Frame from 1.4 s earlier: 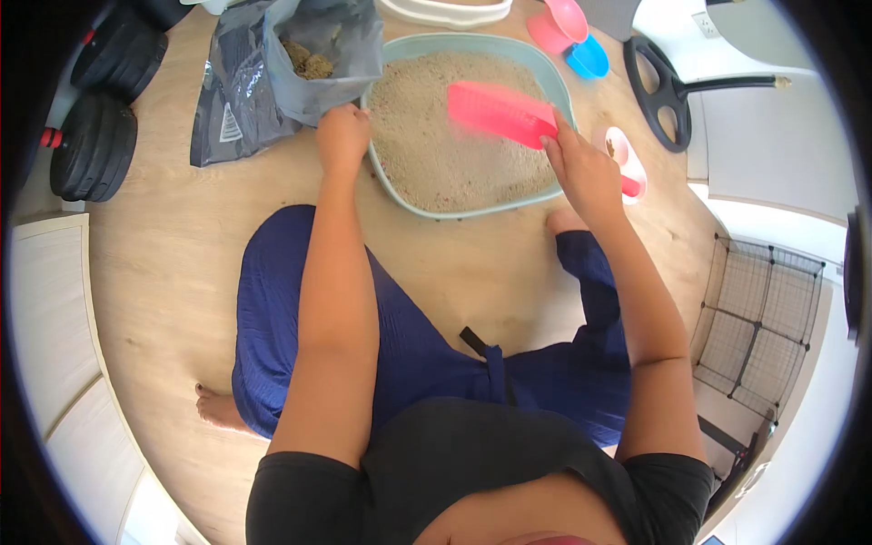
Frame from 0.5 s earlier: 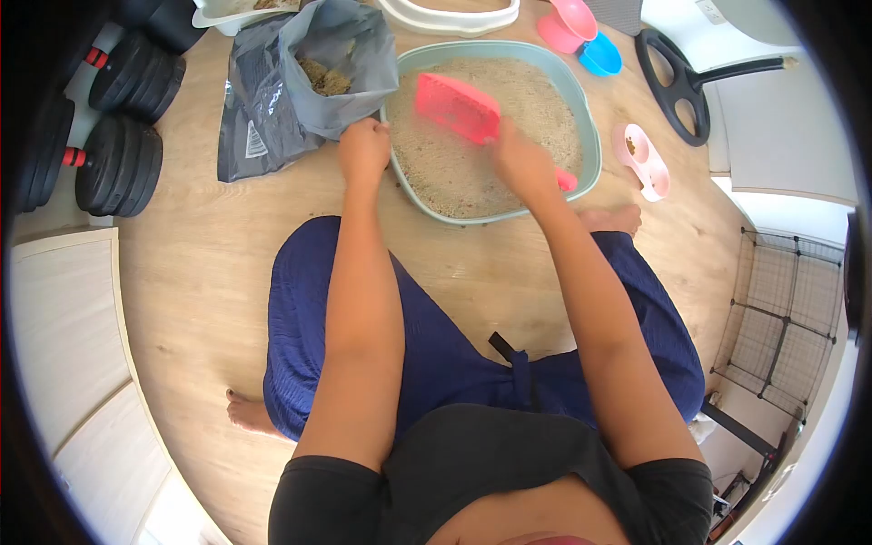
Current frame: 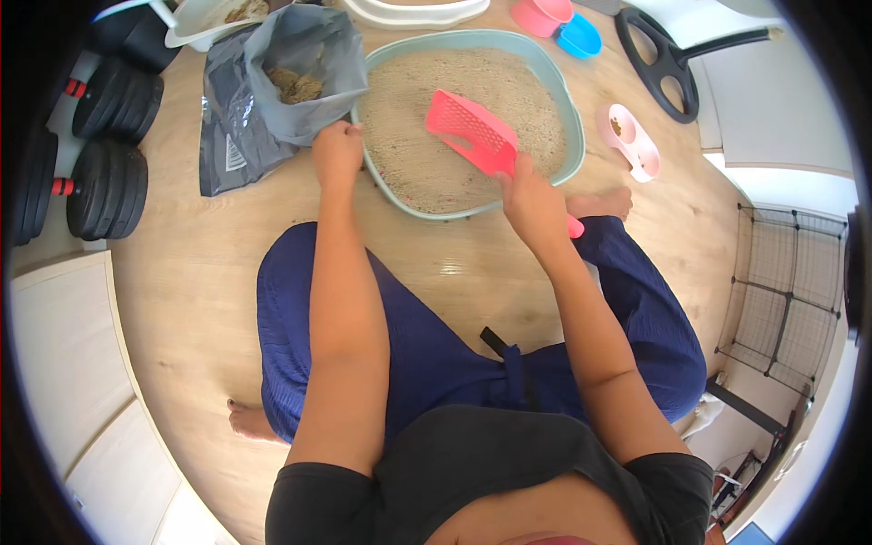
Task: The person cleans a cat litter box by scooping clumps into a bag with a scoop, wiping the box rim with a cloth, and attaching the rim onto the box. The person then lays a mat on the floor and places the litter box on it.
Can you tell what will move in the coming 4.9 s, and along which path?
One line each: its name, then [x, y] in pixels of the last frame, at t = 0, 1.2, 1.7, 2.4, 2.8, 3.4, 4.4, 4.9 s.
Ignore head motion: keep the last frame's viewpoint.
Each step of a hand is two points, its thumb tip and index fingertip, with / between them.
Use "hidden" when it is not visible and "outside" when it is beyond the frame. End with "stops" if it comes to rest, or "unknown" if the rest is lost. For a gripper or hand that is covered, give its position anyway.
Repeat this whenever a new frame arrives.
pink litter scoop: [486, 143] [498, 96] [465, 130] [536, 141] [594, 144] [582, 134] [525, 106] [459, 70]
right hand: [500, 172]/[519, 163] [545, 119]/[513, 87] [517, 123]/[469, 120] [589, 144]/[547, 132] [642, 170]/[614, 141] [626, 149]/[598, 127] [557, 114]/[549, 109] [497, 79]/[476, 64]

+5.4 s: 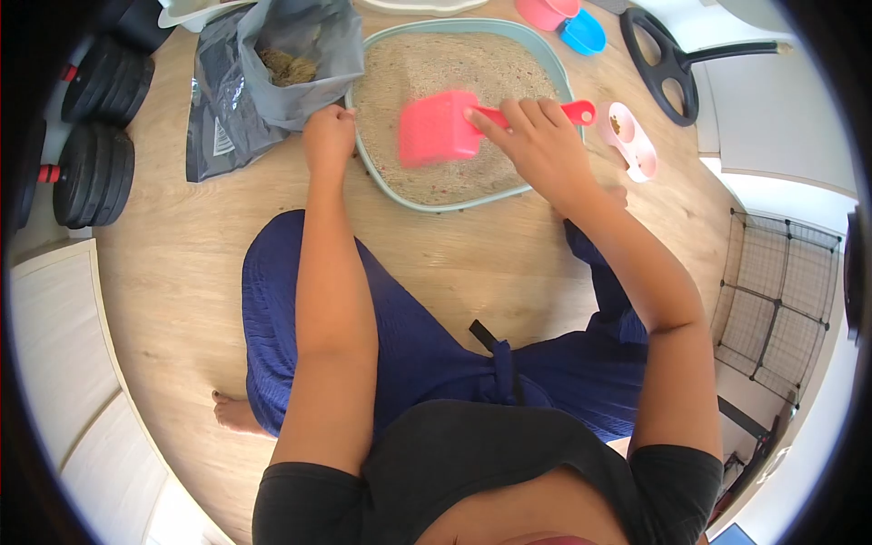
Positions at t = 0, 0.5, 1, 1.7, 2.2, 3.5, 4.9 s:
pink litter scoop: [462, 124] [579, 134] [547, 83] [592, 103] [581, 114] [513, 115] [470, 150]
right hand: [518, 129]/[487, 107] [627, 152]/[602, 125] [595, 104]/[571, 81] [609, 150]/[608, 123] [589, 147]/[590, 131] [526, 156]/[521, 164] [542, 160]/[499, 145]

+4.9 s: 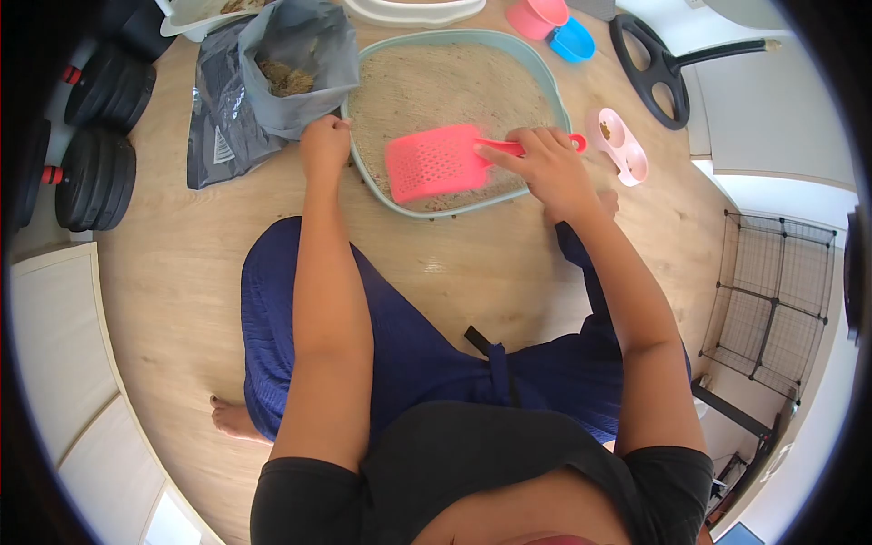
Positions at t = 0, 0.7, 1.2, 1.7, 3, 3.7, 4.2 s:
pink litter scoop: [461, 157] [535, 129] [452, 155] [438, 153] [445, 154] [466, 123] [463, 92]
right hand: [529, 165]/[487, 151] [598, 143]/[563, 124] [511, 167]/[491, 145] [486, 142]/[468, 134] [494, 146]/[488, 143] [519, 127]/[509, 121] [509, 102]/[504, 97]

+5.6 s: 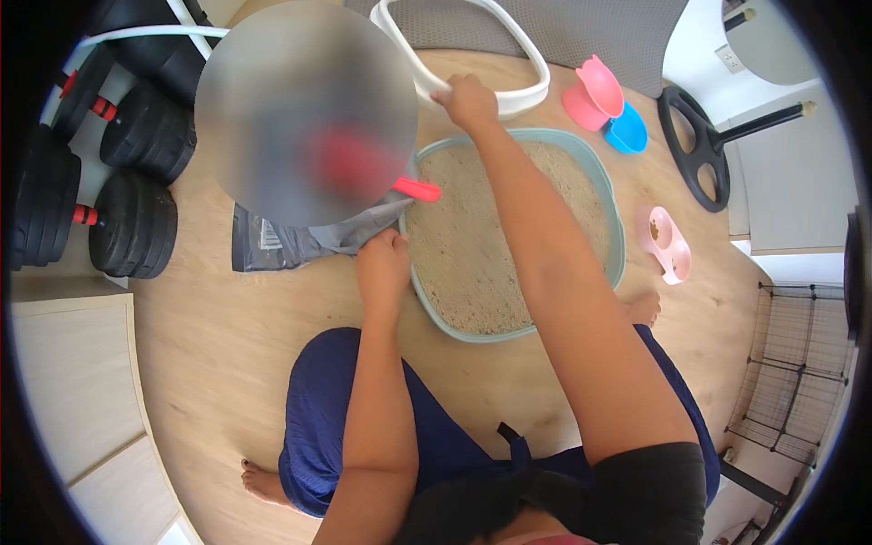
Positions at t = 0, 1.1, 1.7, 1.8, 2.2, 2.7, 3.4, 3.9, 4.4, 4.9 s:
white litter box rim: [461, 52] outside [421, 146] [434, 155] [456, 164] [475, 178] [545, 207] [754, 360] [790, 438] [778, 458]
yellow cloth: hidden hidden hidden hidden hidden hidden outside [732, 415] hidden hidden
left hand: [404, 236]/[397, 242] [214, 225]/[220, 216] unknown
right hand: [431, 93]/[450, 83] [524, 212]/[542, 186] [488, 390]/[508, 375] [498, 396]/[519, 381] [532, 409]/[558, 393] [531, 410]/[554, 397] [551, 409]/[565, 396] [727, 405]/[796, 372] unknown

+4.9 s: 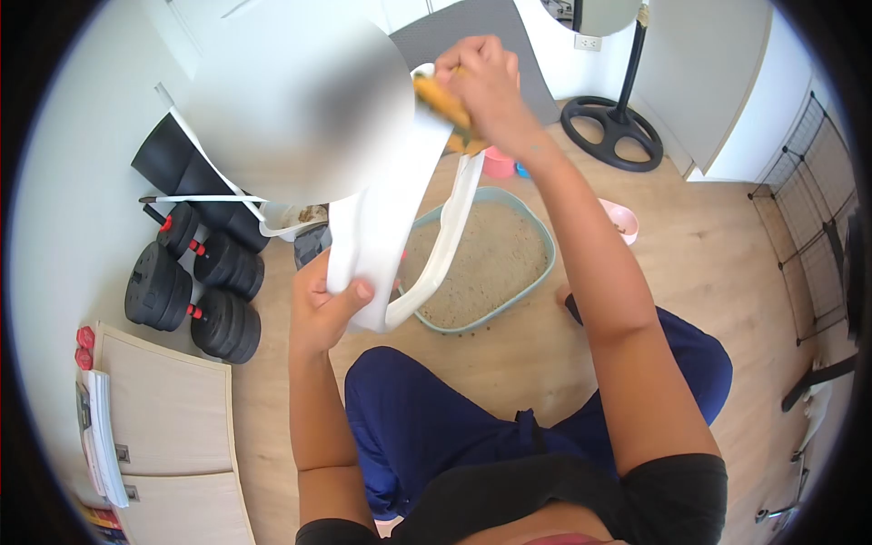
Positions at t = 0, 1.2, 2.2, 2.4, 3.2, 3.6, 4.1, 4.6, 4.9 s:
white litter box rim: [403, 204] [385, 161] [407, 193] [419, 210] [444, 214] [434, 187] [419, 199] [500, 225] [490, 256]
yellow cloth: [447, 106] hidden [576, 165] [583, 138] [560, 161] [408, 262] [575, 215] [612, 254] [595, 268]
gray plastic bag: [313, 248] [313, 248] [313, 248] [313, 248] [313, 248] [313, 248] [313, 248] [354, 264] [340, 262]
left hand: [372, 281]/[379, 251] [312, 173]/[339, 160] [290, 321]/[324, 307] [303, 335]/[342, 321] [341, 286]/[382, 273] [336, 245]/[368, 236] [308, 280]/[346, 275] [395, 276]/[386, 273] [356, 266]/[349, 267]
right hand: [436, 95]/[434, 81] [434, 244]/[432, 238] [559, 126]/[558, 122] [557, 93]/[556, 87] [576, 128]/[578, 125] [411, 250]/[415, 240] [569, 183]/[574, 172] [592, 203]/[594, 209] [571, 224]/[575, 218]

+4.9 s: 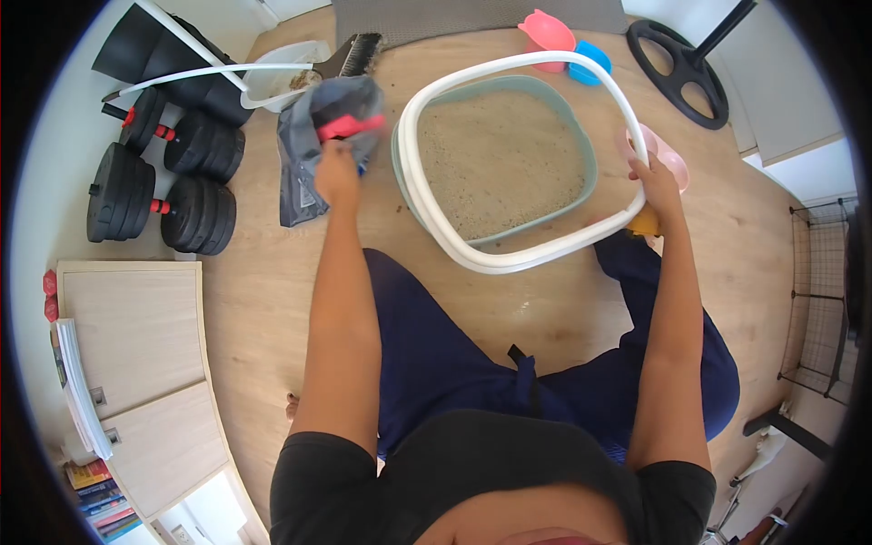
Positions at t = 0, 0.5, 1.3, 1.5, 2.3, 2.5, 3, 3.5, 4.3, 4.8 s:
white litter box rim: [522, 162] [487, 156] [493, 158] [493, 158] [480, 119] [473, 120] [474, 119] [482, 123] stops
yellow cloth: [643, 219] [599, 194] [598, 199] [596, 200] [513, 67] [472, 63] [531, 66] [570, 138] [460, 163] [579, 142]
gray plastic bag: [327, 144] [300, 147] [307, 154] stops
light green litter box: [493, 159] [493, 159] [496, 161] [494, 161] [481, 124] stops
left hand: [347, 148]/[339, 149] [312, 160]/[304, 159] [420, 185]/[416, 195] [419, 186]/[416, 201] [404, 139]/[389, 117] [402, 140]/[388, 116] [401, 140]/[386, 118] [403, 137]/[387, 116] [389, 134]/[378, 127] [368, 184]/[365, 177]
right hand: [632, 159]/[635, 152] [583, 140]/[590, 134] [579, 144]/[593, 158] [578, 141]/[590, 157] [500, 32]/[504, 28] [448, 49]/[447, 39] [517, 53]/[520, 46] [569, 120]/[582, 131] [466, 136]/[476, 127] [580, 169]/[578, 158]

